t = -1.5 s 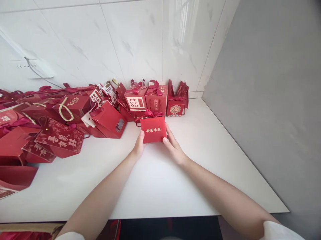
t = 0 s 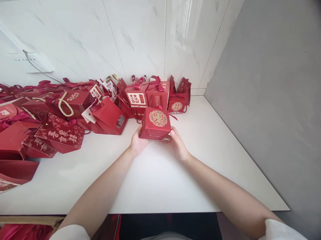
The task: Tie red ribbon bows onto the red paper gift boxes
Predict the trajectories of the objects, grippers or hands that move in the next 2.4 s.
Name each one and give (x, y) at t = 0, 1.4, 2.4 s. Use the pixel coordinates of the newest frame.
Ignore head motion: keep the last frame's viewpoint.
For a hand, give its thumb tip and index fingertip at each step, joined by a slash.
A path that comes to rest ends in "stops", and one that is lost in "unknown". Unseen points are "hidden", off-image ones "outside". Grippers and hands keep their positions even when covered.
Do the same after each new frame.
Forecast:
left hand: (143, 124)/(153, 121) (157, 139)/(144, 117) (151, 143)/(146, 118)

